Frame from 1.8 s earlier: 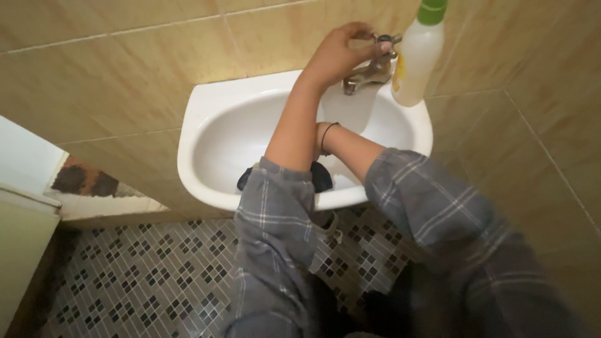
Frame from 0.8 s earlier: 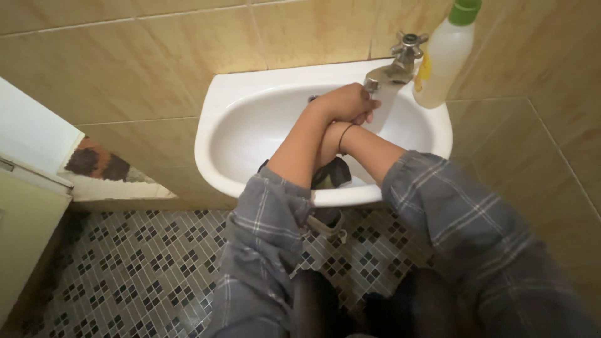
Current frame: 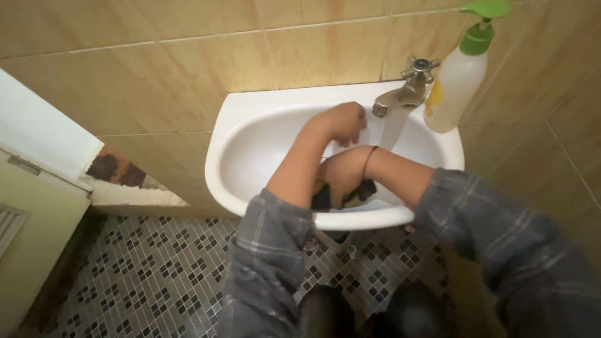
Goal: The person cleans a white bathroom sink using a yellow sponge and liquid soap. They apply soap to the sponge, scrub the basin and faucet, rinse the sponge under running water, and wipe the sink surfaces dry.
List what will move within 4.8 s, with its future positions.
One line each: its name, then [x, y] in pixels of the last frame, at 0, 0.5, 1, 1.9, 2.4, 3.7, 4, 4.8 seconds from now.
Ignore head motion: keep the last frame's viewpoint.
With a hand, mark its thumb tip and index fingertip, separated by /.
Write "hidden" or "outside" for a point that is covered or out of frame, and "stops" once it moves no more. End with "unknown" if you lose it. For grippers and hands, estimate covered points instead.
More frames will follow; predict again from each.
yellow and dark gray sponge cloth: [338, 192] [325, 189] [349, 168] [295, 214] [311, 214] [316, 213] [315, 213] [317, 218]
soap bottle with green pump: [458, 83] [458, 83] [458, 83] [458, 83] [458, 83] [218, 43] [205, 83] [184, 52]
chrome cross-shaped faucet handle: [421, 69] [421, 69] [421, 69] [389, 116] [401, 119] [397, 109] stops
left hand: [358, 130]/[358, 133] [311, 159]/[313, 155] [299, 156]/[304, 153] [393, 97]/[382, 70] [398, 112]/[394, 79] [221, 28]/[204, 8] [202, 67]/[181, 56] [215, 62]/[146, 17]
right hand: [342, 205]/[310, 186] [350, 196]/[335, 188] [364, 174]/[351, 166] [323, 221]/[310, 212] [328, 221]/[314, 209] [342, 223]/[313, 204] [343, 225]/[315, 206] [343, 228]/[316, 211]

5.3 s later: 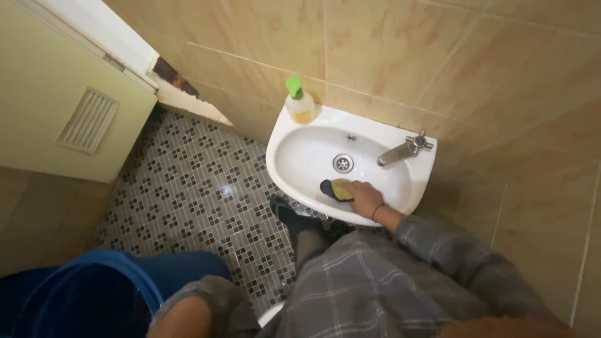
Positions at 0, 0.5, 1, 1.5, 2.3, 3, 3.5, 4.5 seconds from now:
yellow and dark gray sponge cloth: [339, 190] [340, 191] [341, 192] [341, 192] [339, 192] [336, 193] [389, 201] [410, 175]
left hand: [268, 180]/[256, 135] [257, 183]/[232, 145] [442, 266]/[451, 229] [399, 277]/[415, 261] [375, 258]/[372, 252] [315, 190]/[308, 177] [309, 189]/[300, 181] [316, 192]/[308, 188]
right hand: [352, 200]/[341, 184] [353, 199]/[342, 185] [354, 202]/[342, 186] [354, 203]/[342, 185] [354, 205]/[339, 187] [348, 200]/[337, 188] [404, 212]/[386, 197] [412, 192]/[416, 169]

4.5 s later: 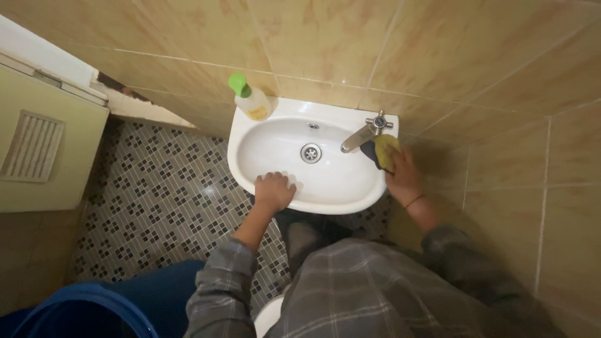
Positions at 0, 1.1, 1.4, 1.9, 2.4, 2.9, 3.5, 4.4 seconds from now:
yellow and dark gray sponge cloth: [382, 152] [346, 185] [318, 161] [336, 185] [330, 173] [323, 175] [334, 169] [366, 165]
left hand: [292, 186]/[284, 183] [293, 185]/[288, 181] [295, 184]/[284, 161] [294, 182]/[281, 153] [295, 178]/[280, 150] [421, 224]/[410, 217] [377, 250]/[374, 235] [298, 180]/[287, 168]
right hand: [387, 169]/[388, 146] [358, 191]/[343, 183] [326, 174]/[311, 157] [345, 193]/[331, 185] [344, 180]/[325, 172] [339, 175]/[326, 173] [338, 170]/[338, 167] [388, 181]/[375, 161]

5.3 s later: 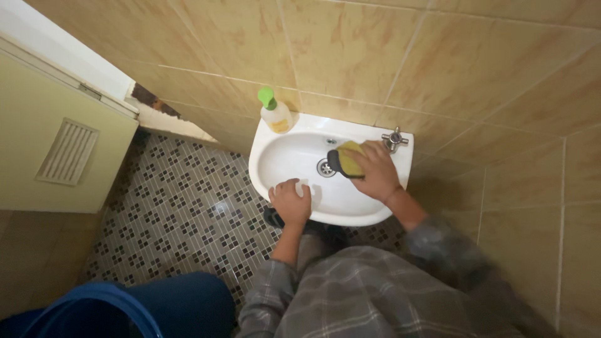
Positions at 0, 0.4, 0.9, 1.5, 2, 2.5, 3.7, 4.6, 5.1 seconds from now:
yellow and dark gray sponge cloth: [348, 159] [344, 156] [346, 150] [345, 153] [340, 173] [342, 186] [342, 178] [353, 159] [346, 166]
left hand: [306, 184]/[298, 180] [304, 184]/[301, 186] [304, 184]/[301, 186] [304, 184]/[300, 188] [324, 168]/[331, 164] [330, 178]/[340, 166] [343, 163]/[342, 165] [358, 170]/[358, 167] [345, 172]/[346, 169]
right hand: [357, 176]/[349, 152] [346, 166]/[351, 156] [344, 157]/[353, 149] [353, 164]/[348, 147] [343, 189]/[332, 170] [365, 163]/[356, 152] [389, 141]/[386, 131] [345, 183]/[361, 150] [341, 177]/[348, 161]

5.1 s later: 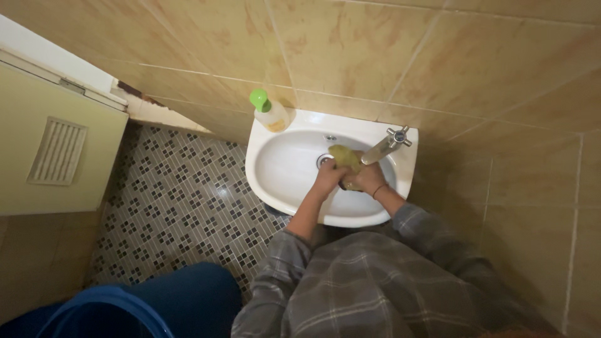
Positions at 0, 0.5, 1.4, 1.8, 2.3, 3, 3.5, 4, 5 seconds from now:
yellow and dark gray sponge cloth: [347, 162] [349, 169] [351, 164] [339, 160] [343, 164] [349, 166] [339, 174] [341, 175] [344, 173]
left hand: [346, 169]/[347, 165] [356, 158]/[358, 157] [340, 143]/[341, 140] [335, 153]/[330, 149] [335, 145]/[341, 151] [348, 162]/[349, 158] [340, 176]/[338, 166] [339, 176]/[339, 165] [342, 181]/[344, 166]
right hand: [342, 175]/[348, 157] [351, 182]/[357, 163] [368, 153]/[353, 163] [339, 173]/[351, 148] [348, 172]/[337, 160] [363, 176]/[365, 163] [380, 168]/[380, 162] [404, 157]/[423, 139] [389, 138]/[402, 133]

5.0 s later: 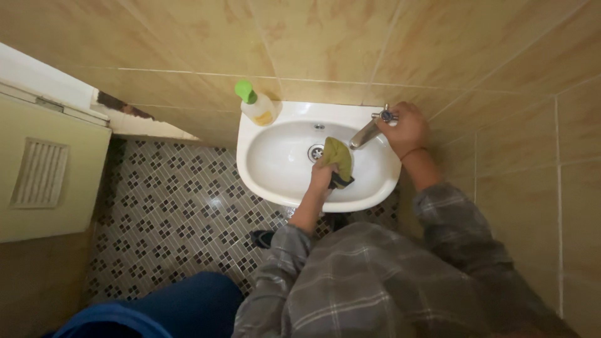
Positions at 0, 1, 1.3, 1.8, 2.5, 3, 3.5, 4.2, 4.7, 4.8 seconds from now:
yellow and dark gray sponge cloth: [338, 161] [322, 166] [315, 153] [306, 139] [326, 137] [319, 137] [298, 143] [315, 114] [311, 132] [316, 136]
left hand: [337, 169]/[337, 155] [332, 179]/[314, 134] [307, 152]/[307, 136] [304, 139]/[308, 136] [328, 128]/[328, 124] [319, 138]/[322, 129] [312, 122]/[310, 102] [311, 111]/[326, 63] [311, 122]/[332, 109] [312, 127]/[323, 112]
right hand: [378, 119]/[391, 113] [333, 160]/[326, 152] [315, 151]/[316, 143] [308, 146]/[307, 147] [323, 135]/[328, 144] [344, 152]/[329, 142] [299, 102]/[267, 102] [314, 122]/[314, 117] [310, 138]/[321, 143] [317, 134]/[313, 142]

